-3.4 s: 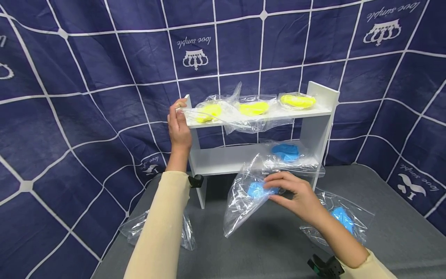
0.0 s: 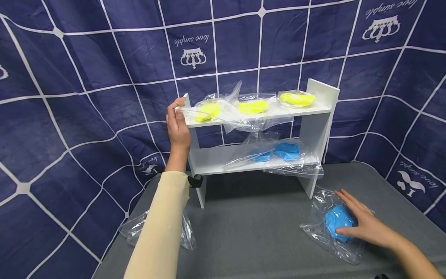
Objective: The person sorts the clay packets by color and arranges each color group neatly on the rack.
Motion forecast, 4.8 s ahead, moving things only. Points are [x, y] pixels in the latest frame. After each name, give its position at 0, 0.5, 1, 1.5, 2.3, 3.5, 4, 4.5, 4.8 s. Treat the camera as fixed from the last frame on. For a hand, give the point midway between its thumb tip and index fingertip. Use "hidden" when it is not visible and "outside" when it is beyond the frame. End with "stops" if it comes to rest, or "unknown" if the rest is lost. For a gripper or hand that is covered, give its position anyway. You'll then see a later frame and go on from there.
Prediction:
blue clay packet in clear bag: [339, 222] [338, 223] [338, 225] [338, 225] [330, 224] [300, 188] [290, 152] [287, 145] [286, 146]
right hand: [338, 212] [339, 224] [338, 226] [337, 227] [330, 226] [302, 189] [291, 151] [288, 143] [289, 142]

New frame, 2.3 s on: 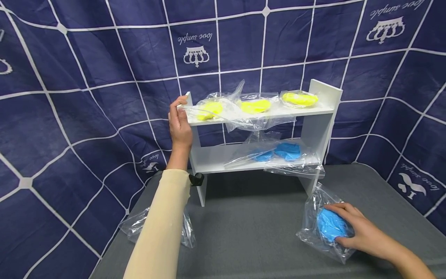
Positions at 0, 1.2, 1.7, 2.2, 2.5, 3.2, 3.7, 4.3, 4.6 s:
blue clay packet in clear bag: [331, 225] [301, 188] [291, 152] [288, 145] stops
right hand: [329, 227] [303, 190] [292, 151] [289, 143] [290, 143] [326, 123] [344, 86] [330, 90] [328, 92]

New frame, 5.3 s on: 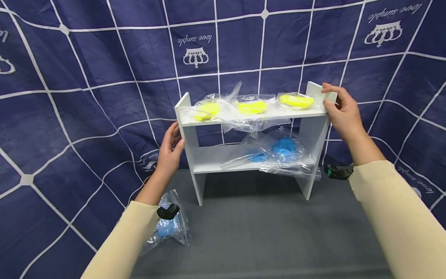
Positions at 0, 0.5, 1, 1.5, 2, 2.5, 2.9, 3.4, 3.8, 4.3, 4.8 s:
blue clay packet in clear bag: [167, 221] [167, 221] [167, 221] [166, 220] [166, 221] [166, 217] [167, 211] [187, 208] [202, 197] [214, 163] [219, 153]
left hand: [176, 130] [170, 168] [162, 203] [158, 220] [159, 221] [160, 217] [163, 211] [182, 208] [196, 196] [206, 161] [212, 147]

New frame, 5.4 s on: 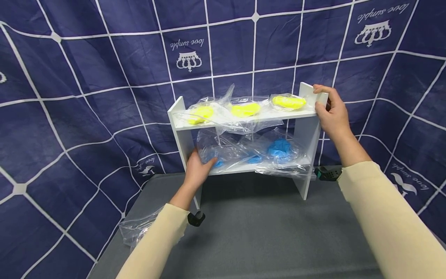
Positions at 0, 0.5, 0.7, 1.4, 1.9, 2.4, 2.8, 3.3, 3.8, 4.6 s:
blue clay packet in clear bag: [139, 230] [139, 230] [139, 230] [139, 230] [167, 232] [167, 227] [166, 221] [180, 207] [199, 195] [217, 156]
left hand: [203, 152] [199, 163] [193, 169] [166, 207] [166, 230] [166, 231] [165, 224] [180, 208] [199, 196] [216, 154]

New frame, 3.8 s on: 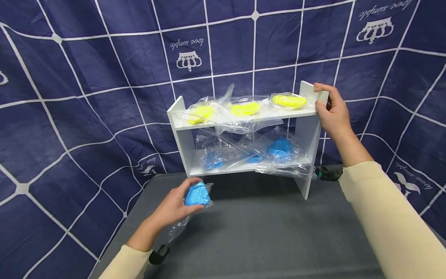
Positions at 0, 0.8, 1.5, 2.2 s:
blue clay packet in clear bag: [197, 195] [215, 156] [235, 143] [240, 149]
left hand: [199, 196] [216, 154] [235, 139] [238, 143]

